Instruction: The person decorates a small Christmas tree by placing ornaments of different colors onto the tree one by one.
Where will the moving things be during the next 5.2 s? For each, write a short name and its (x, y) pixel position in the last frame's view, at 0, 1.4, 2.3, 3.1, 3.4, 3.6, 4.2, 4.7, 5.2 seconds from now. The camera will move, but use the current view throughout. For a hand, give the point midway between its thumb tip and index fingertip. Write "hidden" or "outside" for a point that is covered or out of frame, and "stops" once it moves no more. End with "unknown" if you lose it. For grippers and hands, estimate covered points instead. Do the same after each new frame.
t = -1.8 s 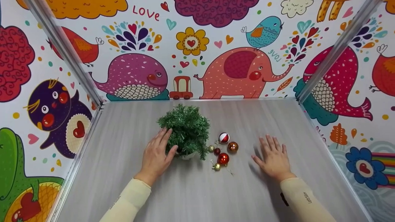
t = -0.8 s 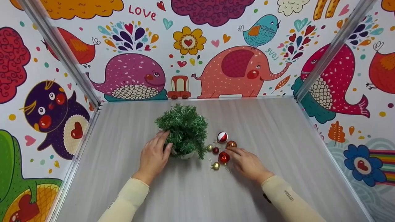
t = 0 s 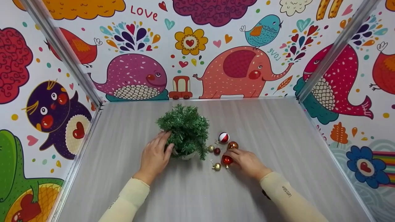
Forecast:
large shiny red ball ornament: (227, 160) (217, 152) (206, 157) (200, 158) (199, 157) (199, 157) (199, 159) (197, 160) (192, 163)
left hand: (171, 141) (172, 141) (178, 142) (192, 155) stops
right hand: (227, 161) (219, 155) (208, 159) (201, 160) (201, 159) (201, 159) (201, 161) (200, 162) (196, 159)

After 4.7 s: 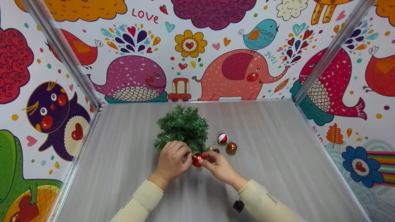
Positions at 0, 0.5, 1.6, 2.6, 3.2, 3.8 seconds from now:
left hand: (189, 155) (190, 154) (189, 153) (186, 151) (186, 152) (185, 144)
right hand: (200, 162) (196, 159) (197, 153) (196, 154) (196, 154) (215, 157)

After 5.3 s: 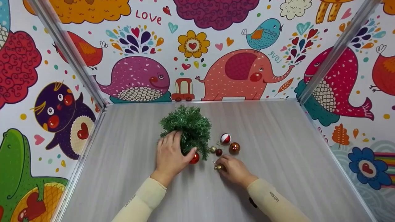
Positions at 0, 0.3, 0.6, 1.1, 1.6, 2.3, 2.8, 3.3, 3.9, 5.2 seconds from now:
small gold ball ornament: (218, 166) (219, 166) (219, 167) (219, 166) (219, 166) (220, 166) (220, 166) (219, 164) (216, 157) (205, 154)
left hand: (188, 142) (187, 143) (187, 144) (187, 144) (183, 144) (179, 146) (178, 147) (178, 147) (179, 147) (196, 159)
right hand: (217, 170) (218, 169) (218, 169) (218, 169) (218, 169) (219, 169) (219, 169) (219, 167) (215, 160) (205, 159)

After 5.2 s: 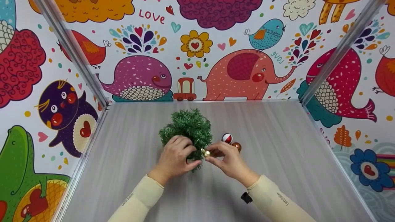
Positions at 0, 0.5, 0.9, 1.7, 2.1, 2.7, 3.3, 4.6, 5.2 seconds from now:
small gold ball ornament: (207, 154) (207, 153) (207, 153) (208, 156) (202, 161) (204, 157) (204, 153) (207, 154) (205, 157)
left hand: (197, 158) (201, 157) (201, 158) (197, 152) (200, 150) (199, 147) (196, 145) (197, 147) (185, 146)
right hand: (206, 158) (206, 158) (206, 158) (207, 159) (204, 154) (205, 150) (206, 148) (209, 149) (220, 153)

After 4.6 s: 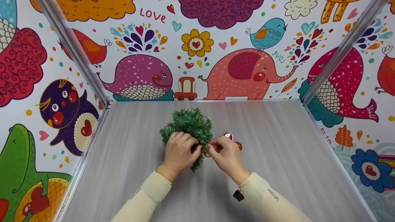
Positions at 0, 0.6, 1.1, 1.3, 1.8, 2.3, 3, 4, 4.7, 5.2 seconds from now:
small gold ball ornament: (207, 154) (186, 166) stops
left hand: (198, 147) (185, 145) (182, 144) (182, 144) (182, 144) (181, 144) (179, 144) (175, 142) (172, 141) (171, 141)
right hand: (209, 148) (221, 152) (233, 155) (237, 154) (236, 150) stops

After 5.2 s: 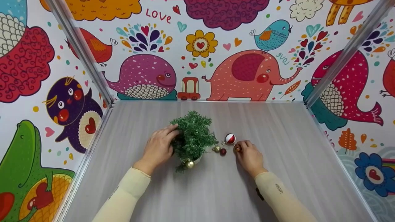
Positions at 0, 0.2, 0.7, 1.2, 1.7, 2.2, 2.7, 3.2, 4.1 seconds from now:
shiny copper ball ornament: (238, 148) (238, 148) (239, 149) (240, 149) (234, 151) (223, 155) (217, 155) (214, 156) (212, 156)
left hand: (174, 140) (174, 139) (173, 139) (174, 139) (174, 139) (174, 140) (175, 140) (187, 147) (199, 155)
right hand: (237, 151) (237, 151) (237, 151) (240, 152) (234, 154) (223, 158) (218, 159) (215, 159) (214, 160)

